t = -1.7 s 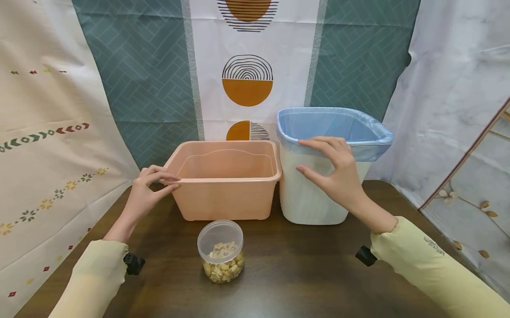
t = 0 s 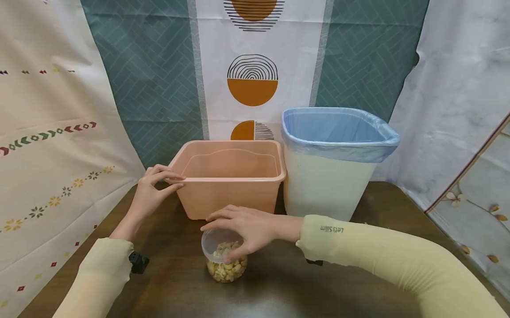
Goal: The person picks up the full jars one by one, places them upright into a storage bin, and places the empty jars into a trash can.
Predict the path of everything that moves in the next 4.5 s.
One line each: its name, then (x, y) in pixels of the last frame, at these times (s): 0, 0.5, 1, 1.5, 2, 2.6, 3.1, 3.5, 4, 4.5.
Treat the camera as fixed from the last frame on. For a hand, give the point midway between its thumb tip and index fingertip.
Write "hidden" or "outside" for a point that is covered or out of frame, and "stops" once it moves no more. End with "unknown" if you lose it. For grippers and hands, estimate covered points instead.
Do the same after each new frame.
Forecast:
clear lidded jar of nuts: (226, 254) (226, 253) (230, 251) (231, 251) (234, 247) (240, 236) (236, 218) (240, 200) (243, 176) (243, 151)
right hand: (209, 247) (216, 249) (221, 248) (222, 247) (226, 243) (233, 231) (230, 211) (233, 193) (235, 167) (236, 140)

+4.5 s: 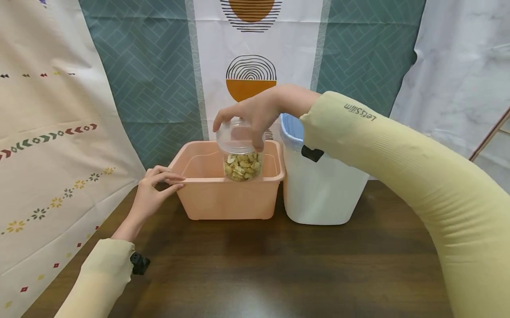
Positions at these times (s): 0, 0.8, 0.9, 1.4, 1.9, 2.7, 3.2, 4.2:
clear lidded jar of nuts: (241, 151) (248, 153) (249, 156) (248, 162) (245, 166) (244, 168) (248, 175) (248, 175)
right hand: (234, 141) (242, 144) (243, 147) (244, 157) (240, 162) (239, 164) (234, 163) (229, 157)

